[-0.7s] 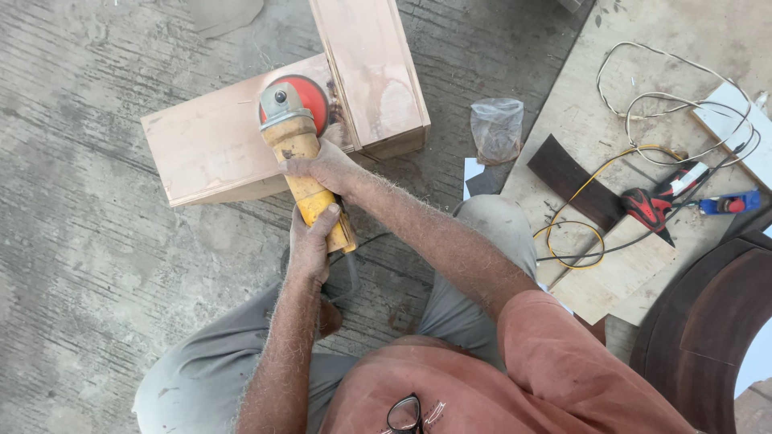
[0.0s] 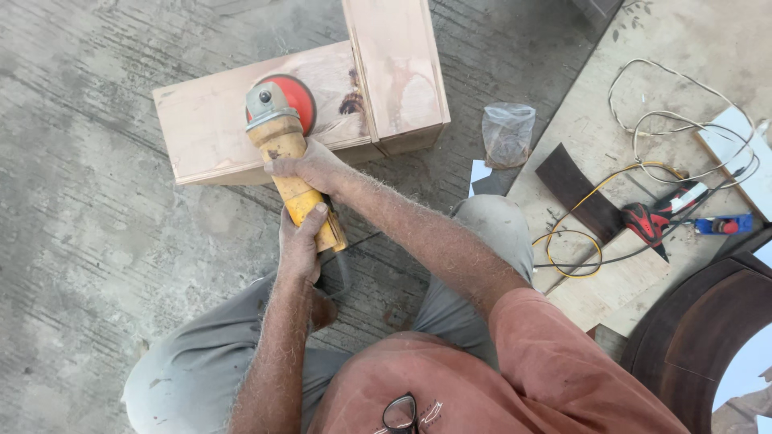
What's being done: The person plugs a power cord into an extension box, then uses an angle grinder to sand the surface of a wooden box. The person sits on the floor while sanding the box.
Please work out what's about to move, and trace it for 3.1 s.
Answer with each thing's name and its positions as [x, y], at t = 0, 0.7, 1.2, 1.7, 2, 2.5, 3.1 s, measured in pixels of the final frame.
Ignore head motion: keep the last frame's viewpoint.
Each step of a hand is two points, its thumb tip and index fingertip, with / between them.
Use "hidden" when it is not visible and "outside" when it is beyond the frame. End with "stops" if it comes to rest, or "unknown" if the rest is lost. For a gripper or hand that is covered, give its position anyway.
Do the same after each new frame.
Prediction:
yellow angle grinder with red disc: [291, 159] [417, 139] [316, 132] [423, 136] [520, 129] [594, 194] [617, 223]
L-shaped wooden box: [338, 99] [338, 99] [338, 99] [338, 99] [338, 99] [341, 103] [330, 117]
left hand: [323, 205]/[310, 193] [436, 195]/[410, 172] [351, 177]/[334, 165] [428, 197]/[407, 164] [301, 134]/[279, 99] [284, 98]/[261, 71] [257, 81]/[244, 74]
right hand: [272, 166]/[275, 154] [403, 135]/[398, 130] [301, 132]/[301, 127] [419, 125]/[408, 120] [530, 139]/[504, 118] [607, 209]/[582, 179] [645, 234]/[620, 211]

